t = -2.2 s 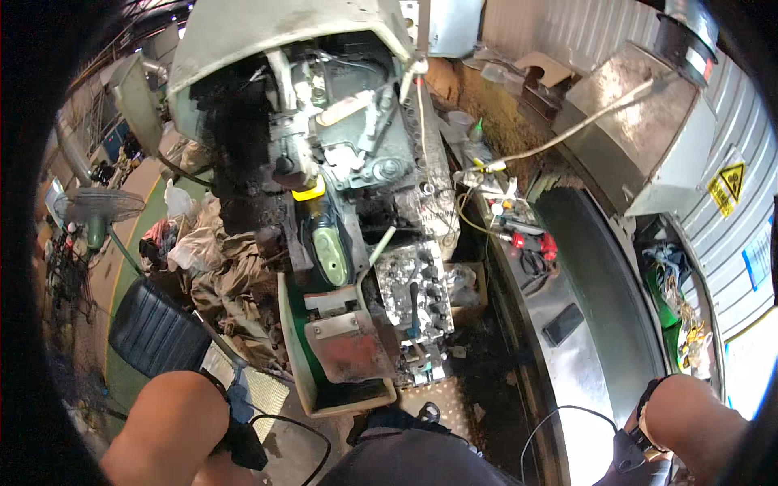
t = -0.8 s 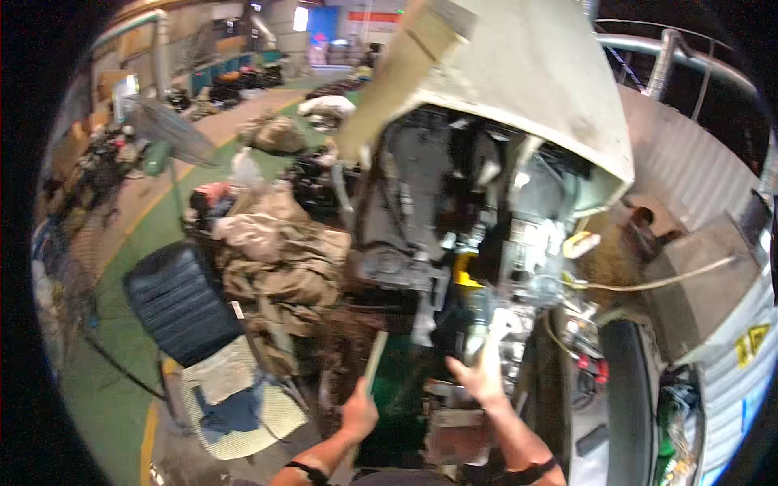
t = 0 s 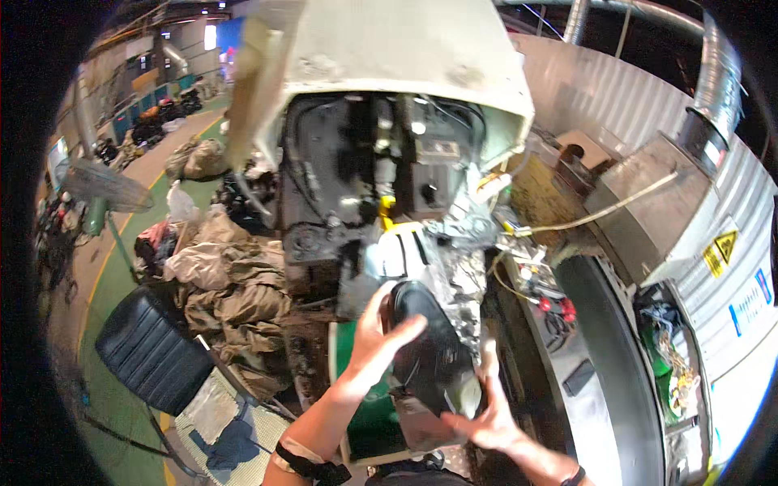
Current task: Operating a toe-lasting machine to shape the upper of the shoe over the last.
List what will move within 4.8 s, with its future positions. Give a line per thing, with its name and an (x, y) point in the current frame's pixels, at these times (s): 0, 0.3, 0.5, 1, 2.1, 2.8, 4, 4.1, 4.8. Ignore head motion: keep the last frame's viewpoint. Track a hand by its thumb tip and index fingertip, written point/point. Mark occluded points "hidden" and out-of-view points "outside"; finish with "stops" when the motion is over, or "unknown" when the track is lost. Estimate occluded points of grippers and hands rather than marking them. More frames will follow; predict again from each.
black leather shoe on green last: (432, 346) (507, 399) (540, 415) outside outside stops
left hand: (419, 321)/(402, 286) (525, 377)/(521, 354) (546, 367)/(537, 357) (539, 427)/(539, 414) (587, 419)/(594, 405) (587, 415)/(593, 399) stops
right hand: (447, 414)/(488, 348) (481, 460)/(534, 418) (517, 474)/(567, 442) outside outside outside outside stops

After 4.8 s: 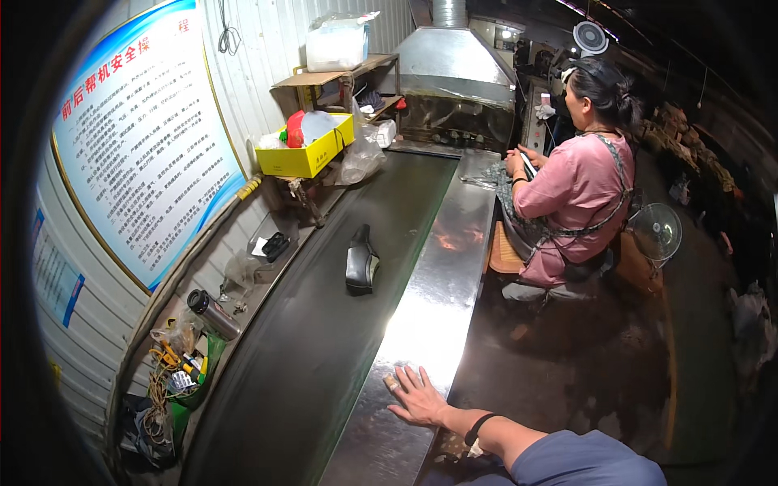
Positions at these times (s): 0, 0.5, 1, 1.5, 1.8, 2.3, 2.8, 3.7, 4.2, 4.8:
black leather shoe upper: hidden hidden hidden hidden hidden outside outside (356, 480) (364, 462) outside
right hand: (391, 405)/(393, 380) (391, 407)/(394, 382) (392, 407)/(395, 382) (407, 395)/(399, 365) (394, 399)/(392, 376) outside outside (408, 445)/(398, 449) (436, 429)/(412, 434) outside

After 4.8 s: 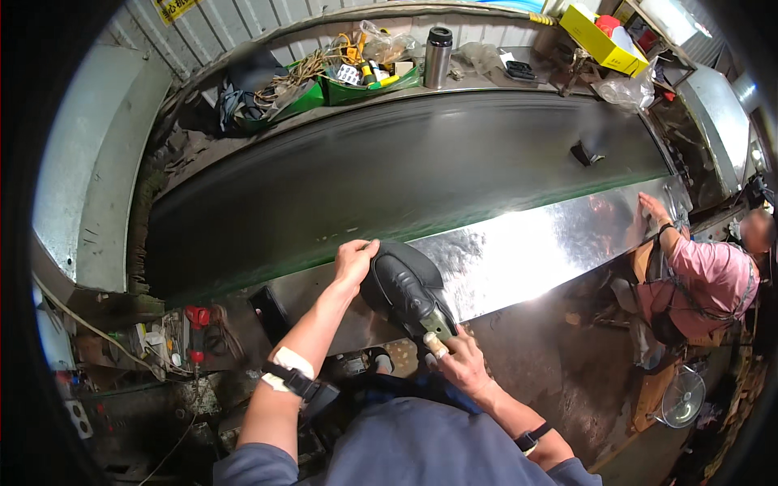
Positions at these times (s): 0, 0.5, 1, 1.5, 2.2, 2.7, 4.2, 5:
black leather shoe upper: (406, 289) (422, 307) (415, 327) outside outside outside stops
green shoe last: (430, 321) (445, 338) (446, 358) (351, 470) outside outside stops
left hand: (377, 245)/(376, 250) (401, 259)/(382, 262) (390, 278)/(379, 280) (219, 464)/(230, 452) outside outside outside outside
right hand: (441, 358)/(433, 342) (449, 363)/(459, 323) (448, 322)/(454, 291) (289, 445)/(275, 425) outside outside outside outside

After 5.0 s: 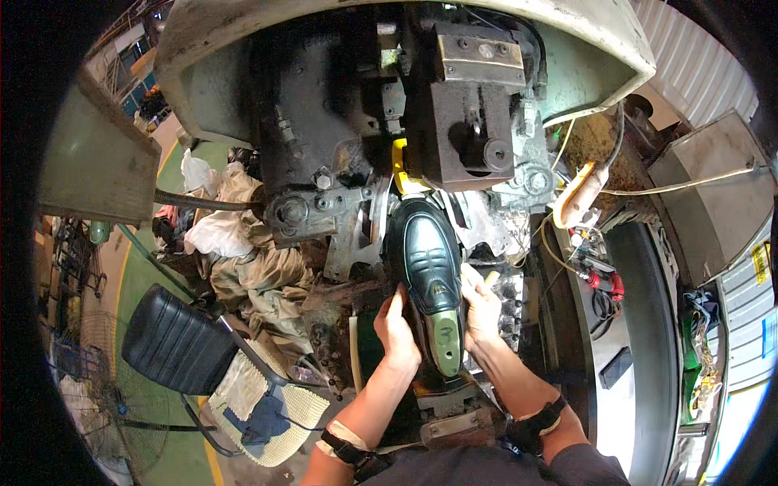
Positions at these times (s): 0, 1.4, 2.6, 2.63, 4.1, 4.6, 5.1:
black leather shoe upper: (429, 270) (431, 266) (467, 301) (465, 296) hidden hidden hidden
green shoe last: (444, 337) (438, 334) (413, 307) (411, 305) hidden hidden hidden
left hand: (398, 286)/(410, 291) (391, 292)/(416, 281) (426, 306)/(385, 265) (429, 302)/(383, 262) (418, 277)/(368, 254) unknown
right hand: (460, 280)/(461, 267) (460, 287)/(431, 284) (545, 445)/(550, 436) (550, 449)/(555, 441) outside stops

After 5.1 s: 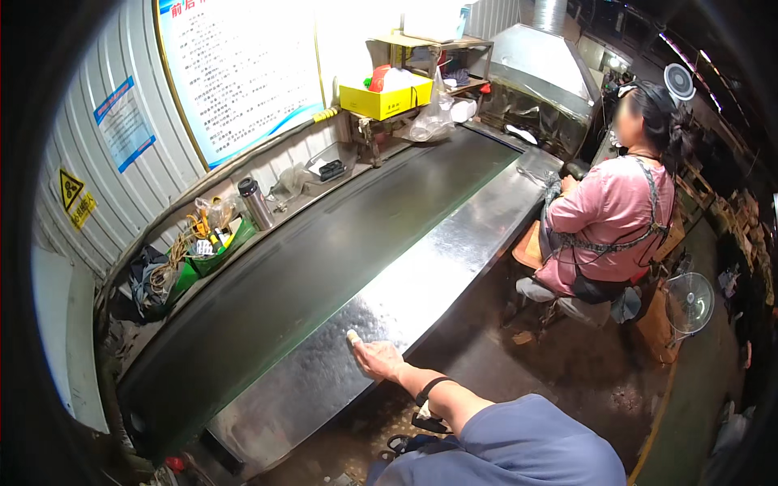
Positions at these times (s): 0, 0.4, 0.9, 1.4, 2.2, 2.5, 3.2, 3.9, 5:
black leather shoe upper: hidden hidden hidden hidden outside outside (325, 381) (380, 235) (380, 235)
green shoe last: hidden hidden hidden hidden outside outside (338, 356) hidden hidden
black leather shoe upper: (138, 422) (138, 422) (138, 422) (138, 422) (138, 422) (138, 422) (138, 422) (138, 422) (236, 395)
right hand: (358, 354)/(356, 342) (360, 353)/(357, 340) (361, 351)/(357, 341) (318, 402)/(313, 375) outside/(294, 452) outside/(285, 469) (348, 357)/(346, 352) (252, 391)/(250, 408) (223, 386)/(236, 366)

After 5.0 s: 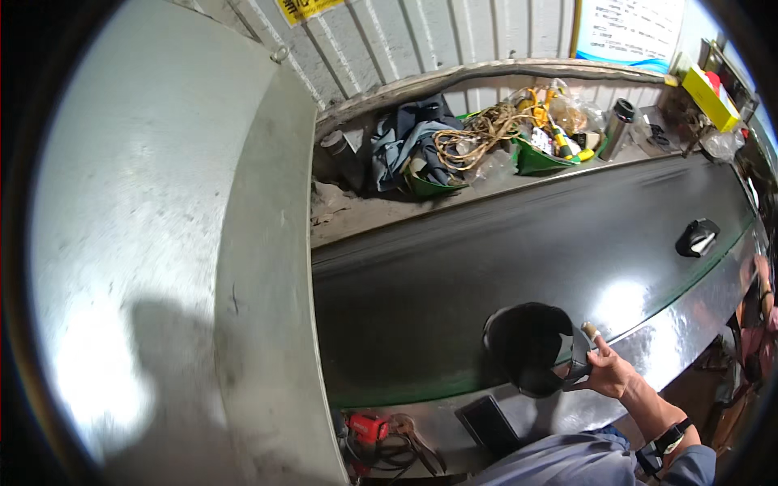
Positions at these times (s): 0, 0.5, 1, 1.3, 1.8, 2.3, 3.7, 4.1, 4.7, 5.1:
black leather shoe upper: (537, 350) (626, 335) (651, 344) (574, 374) (579, 386) (567, 388) outside outside outside outside
green shoe last: hidden (475, 355) (591, 390) (614, 411) (620, 419) (619, 420) outside outside outside outside
left hand: (326, 318)/(309, 308) (484, 382)/(492, 367) (631, 416)/(624, 417) (559, 356)/(559, 356) (563, 367)/(554, 367) (573, 373)/(555, 376) outside outside outside outside
right hand: (591, 355)/(585, 324) (652, 342)/(637, 337) (678, 358)/(671, 341) (616, 433)/(619, 427) (618, 436)/(628, 403) (621, 436)/(631, 398) outside outside outside outside

